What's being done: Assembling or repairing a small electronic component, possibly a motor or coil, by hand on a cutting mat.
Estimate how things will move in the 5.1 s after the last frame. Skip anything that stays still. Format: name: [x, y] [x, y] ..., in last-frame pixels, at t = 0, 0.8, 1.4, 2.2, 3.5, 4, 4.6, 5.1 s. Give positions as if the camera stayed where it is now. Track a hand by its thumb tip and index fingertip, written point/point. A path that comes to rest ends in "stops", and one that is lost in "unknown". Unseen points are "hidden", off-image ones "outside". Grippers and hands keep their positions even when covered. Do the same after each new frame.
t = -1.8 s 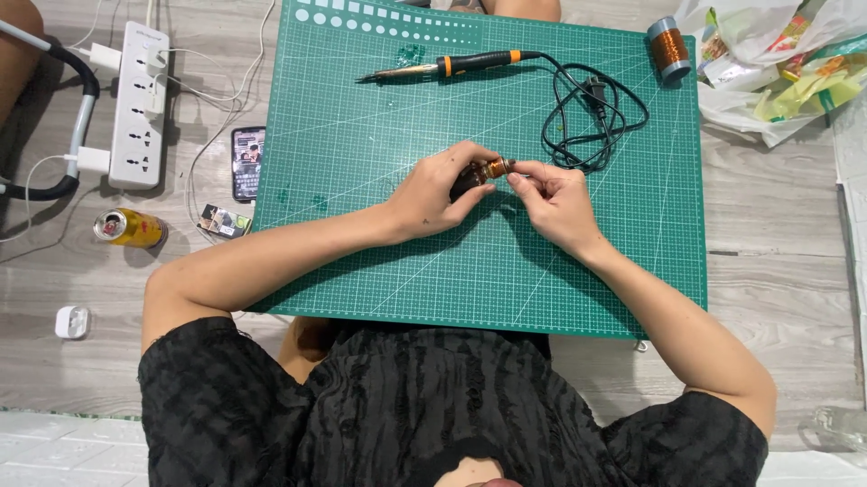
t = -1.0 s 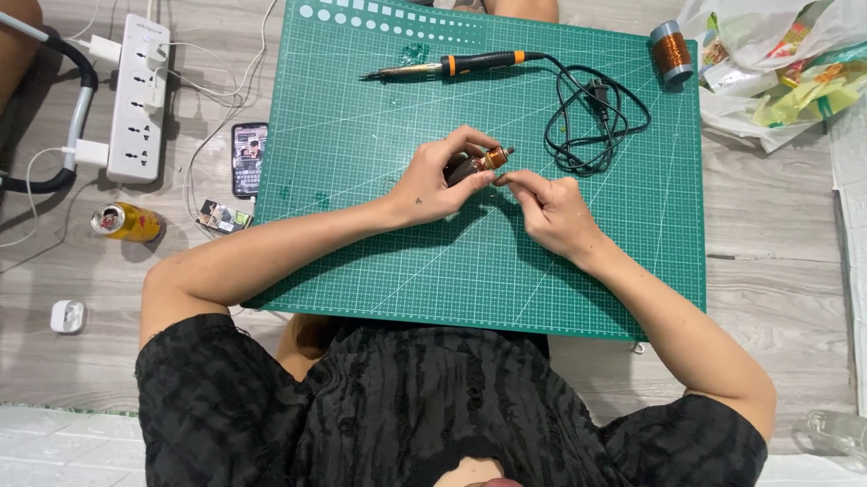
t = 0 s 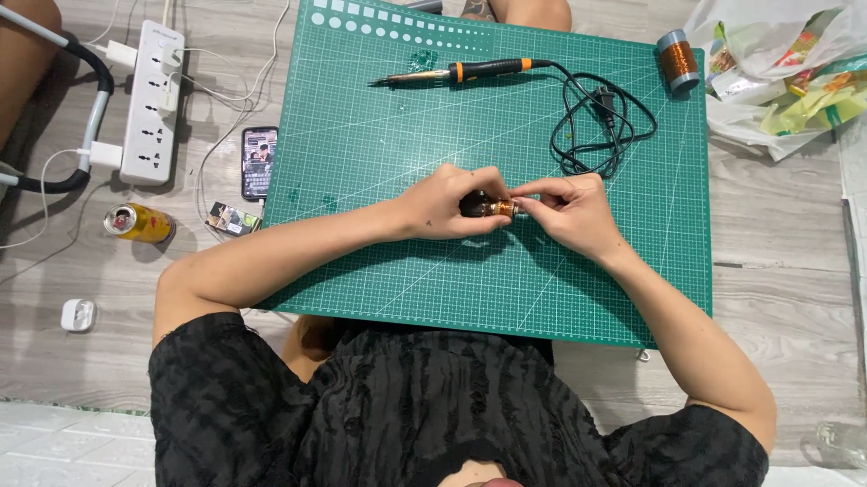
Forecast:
dark-handled tool with copper wire coil: [492, 207] [492, 217] [493, 209] [493, 210] [485, 174] [476, 176] [448, 142] [429, 126]
left hand: [505, 222]/[506, 198] [501, 228]/[502, 204] [507, 222]/[508, 200] [506, 221]/[506, 198] [496, 178]/[497, 161] [492, 165]/[491, 161] [463, 111]/[462, 118] [433, 85]/[434, 95]
right hand: [519, 202]/[512, 196] [518, 198]/[516, 200] [523, 189]/[521, 196] [522, 189]/[518, 193] [533, 191]/[504, 180] [532, 191]/[507, 173] [566, 211]/[556, 221] [619, 160]/[605, 172]

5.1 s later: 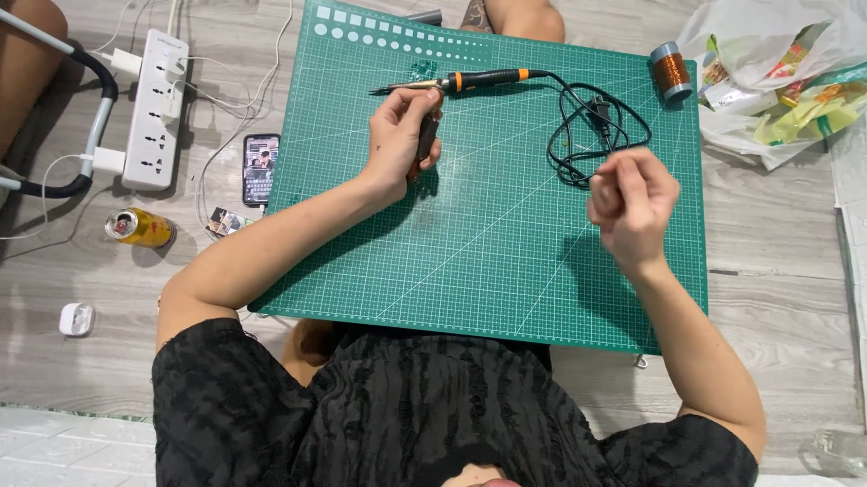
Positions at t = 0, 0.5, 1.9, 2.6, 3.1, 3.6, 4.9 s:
dark-handled tool with copper wire coil: [428, 133] [426, 122] [323, 52] [265, 48] [263, 53] [449, 156] [491, 177]
left hand: [433, 93]/[434, 103] [432, 88]/[432, 94] [319, 14]/[323, 30] [251, 8]/[254, 24] [254, 17]/[257, 33] [468, 141]/[459, 148] [496, 185]/[499, 166]
right hand: [612, 167]/[599, 179] [587, 182]/[581, 185] outside [816, 231]/[796, 243] [820, 200]/[804, 223] [690, 191]/[699, 148] [513, 183]/[505, 181]

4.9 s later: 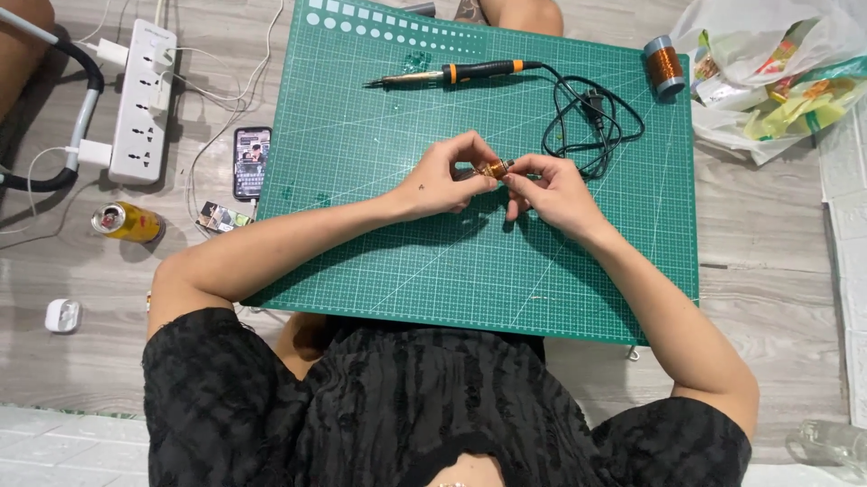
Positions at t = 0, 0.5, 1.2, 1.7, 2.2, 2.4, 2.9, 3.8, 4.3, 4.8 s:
dark-handled tool with copper wire coil: [488, 172] [495, 189] [488, 201] [484, 175] [479, 168] [481, 168] [498, 193] [493, 208] [486, 184] [485, 178]
left hand: [493, 180]/[495, 162] [501, 192]/[503, 179] [498, 213]/[500, 193] [495, 186]/[493, 162] [488, 173]/[487, 154] [489, 168]/[487, 153] [500, 195]/[506, 183] [506, 217]/[508, 200] [496, 193]/[499, 169] [493, 185]/[498, 162]
right hand: [509, 178]/[502, 177] [511, 185]/[505, 178] [508, 179]/[514, 184] [512, 179]/[512, 183] [527, 179]/[503, 179] [535, 172]/[508, 176] [527, 182]/[508, 189] [523, 182]/[519, 186] [519, 184]/[512, 188] [525, 179]/[512, 181]

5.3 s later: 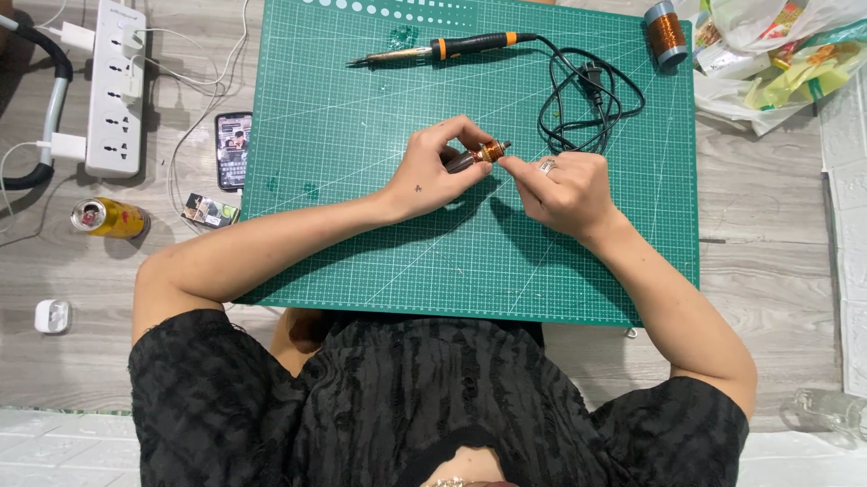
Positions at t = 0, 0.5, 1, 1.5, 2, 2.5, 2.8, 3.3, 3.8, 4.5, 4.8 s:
dark-handled tool with copper wire coil: [480, 156] [477, 148] [478, 144] [477, 146] [477, 147] [482, 147] [491, 174] [489, 190] [483, 174] [483, 153] [483, 151]
left hand: [487, 165]/[492, 142] [486, 156]/[488, 133] [480, 146]/[484, 129] [485, 136]/[486, 131] [484, 134]/[485, 129] [481, 149]/[488, 135] [487, 184]/[498, 158] [491, 202]/[504, 170] [495, 184]/[500, 165] [489, 160]/[494, 138] [488, 157]/[493, 135]

